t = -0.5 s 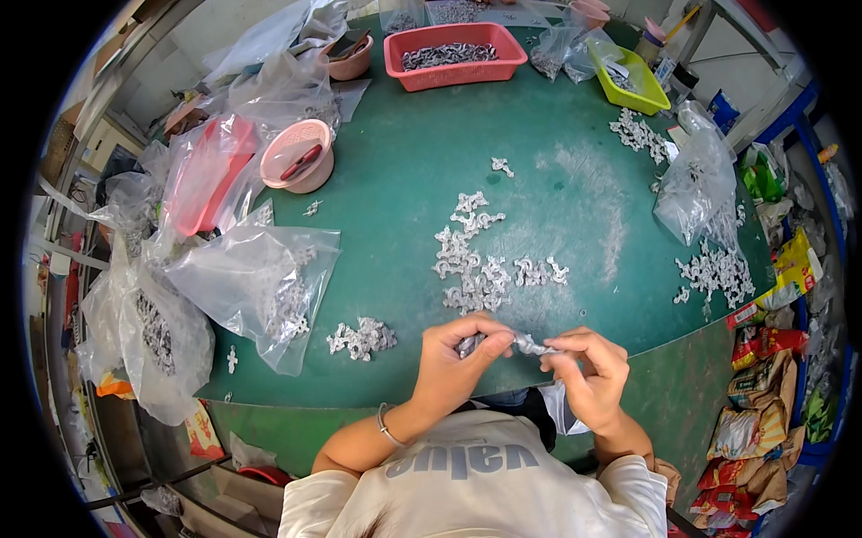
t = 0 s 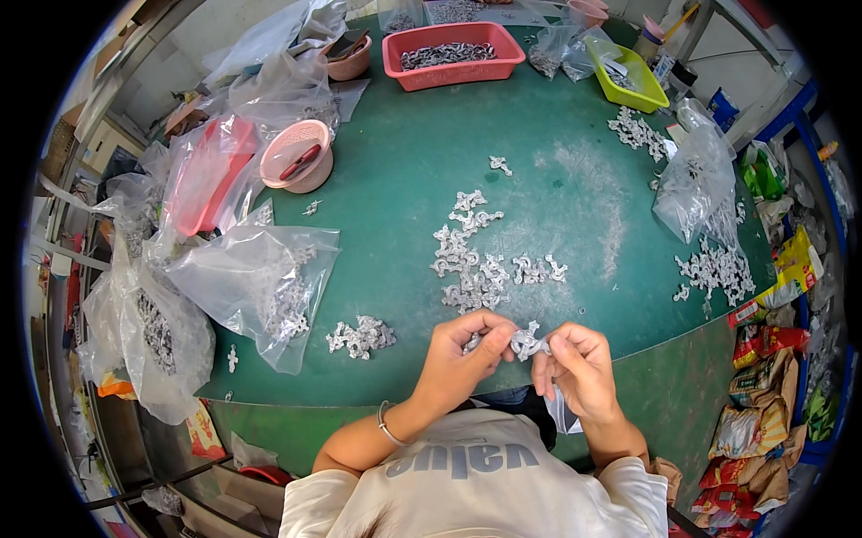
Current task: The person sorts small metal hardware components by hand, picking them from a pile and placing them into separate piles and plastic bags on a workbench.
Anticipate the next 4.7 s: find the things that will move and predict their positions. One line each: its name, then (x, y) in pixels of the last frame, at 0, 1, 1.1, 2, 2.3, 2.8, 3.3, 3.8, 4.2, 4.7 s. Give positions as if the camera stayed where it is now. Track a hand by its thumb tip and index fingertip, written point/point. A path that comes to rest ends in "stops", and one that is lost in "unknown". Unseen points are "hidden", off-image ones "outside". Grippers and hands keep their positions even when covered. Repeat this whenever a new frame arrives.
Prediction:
handful of small gray metal parts: (471, 344) (469, 349) (469, 349) (478, 354) (484, 356) (484, 358) (483, 359) (481, 371) (474, 383) (488, 382)
small gray metal part: (556, 270) (556, 270) (556, 270) (559, 272) (547, 314) (554, 348) (549, 347) (545, 350) (538, 351) (517, 360)
left hand: (504, 324)/(514, 334) (504, 338)/(521, 335) (503, 338)/(523, 336) (492, 315)/(498, 302) (502, 329)/(509, 309) (522, 359)/(524, 344) (514, 356)/(514, 357) (520, 383)/(520, 352) (508, 366)/(515, 367) (508, 349)/(525, 344)
right hand: (558, 337)/(543, 351) (535, 383)/(548, 361) (532, 387)/(545, 366) (567, 283)/(573, 271) (564, 316)/(565, 301) (563, 348)/(566, 335) (559, 347)/(555, 336) (555, 351)/(556, 332) (549, 352)/(554, 346) (532, 340)/(536, 334)

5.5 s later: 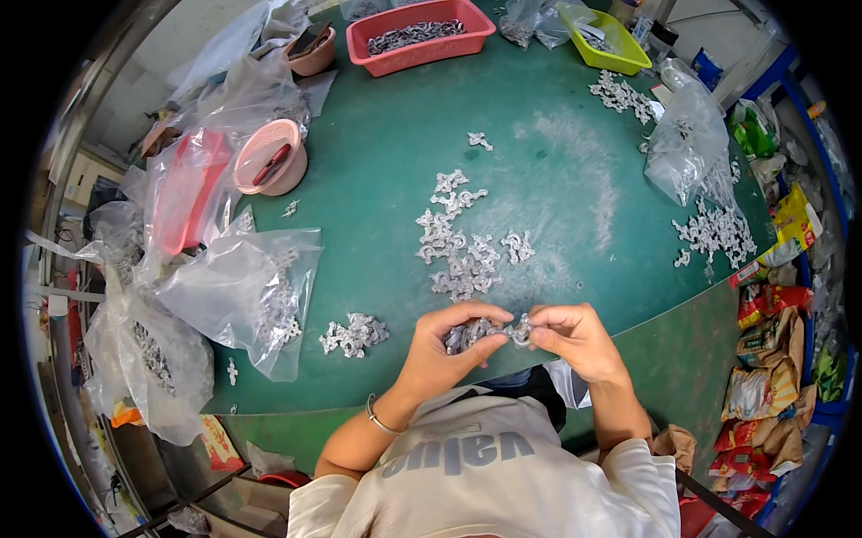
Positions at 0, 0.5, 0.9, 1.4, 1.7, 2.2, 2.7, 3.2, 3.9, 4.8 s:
handful of small gray metal parts: (469, 336) (469, 348) (474, 355) (480, 383) (482, 389) (490, 364) (479, 337) (481, 347) (473, 359) (484, 369)
small gray metal part: (519, 330) (524, 333) (529, 334) (534, 342) (536, 346) (512, 343) hidden hidden hidden hidden
small gray metal part: (523, 247) (523, 247) (523, 247) (523, 247) (523, 247) (523, 247) (530, 249) (531, 306) (518, 326) hidden
left hand: (500, 338)/(502, 313) (502, 344)/(504, 325) (506, 355)/(505, 341) (512, 357)/(523, 364) (511, 355)/(527, 371) (488, 305)/(534, 331) (495, 320)/(502, 295) (489, 315)/(499, 291) (484, 325)/(494, 334) (490, 320)/(516, 336)
right hand: (530, 336)/(520, 329) (543, 339)/(542, 320) (546, 324)/(543, 322) (545, 319)/(546, 327) (547, 315)/(547, 330) (519, 339)/(527, 330) (533, 260)/(537, 240) (548, 297)/(531, 291) (537, 310)/(533, 334) (513, 351)/(519, 337)

